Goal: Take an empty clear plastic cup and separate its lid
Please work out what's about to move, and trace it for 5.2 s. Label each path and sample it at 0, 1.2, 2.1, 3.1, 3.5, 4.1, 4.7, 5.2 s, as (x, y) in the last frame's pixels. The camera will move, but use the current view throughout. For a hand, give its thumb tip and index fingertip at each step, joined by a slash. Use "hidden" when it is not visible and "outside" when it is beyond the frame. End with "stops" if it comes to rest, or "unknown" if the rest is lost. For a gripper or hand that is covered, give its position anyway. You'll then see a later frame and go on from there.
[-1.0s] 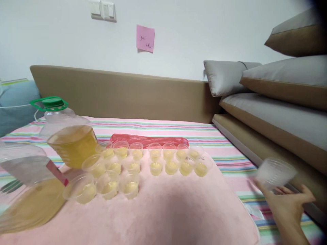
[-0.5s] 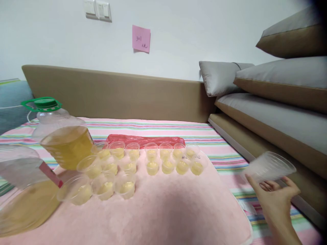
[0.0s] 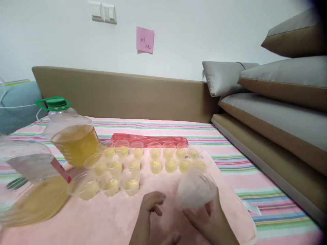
stack of clear plastic cups: (195, 190) (168, 198) (169, 200) (166, 203) (169, 203) (168, 201) stops
single empty clear plastic cup: hidden hidden hidden (175, 199) (217, 178) (192, 187) (193, 188) (190, 188)
left hand: (173, 235)/(167, 201) (171, 213)/(150, 180) (172, 221)/(154, 182) (173, 217)/(155, 182) (173, 220)/(155, 182) (172, 217)/(153, 182) stops
right hand: (187, 203)/(200, 181) (166, 215)/(175, 182) (170, 212)/(189, 168) (176, 207)/(199, 160) (216, 183)/(260, 149) (189, 188)/(202, 162) (191, 193)/(204, 163) (178, 232)/(181, 210)

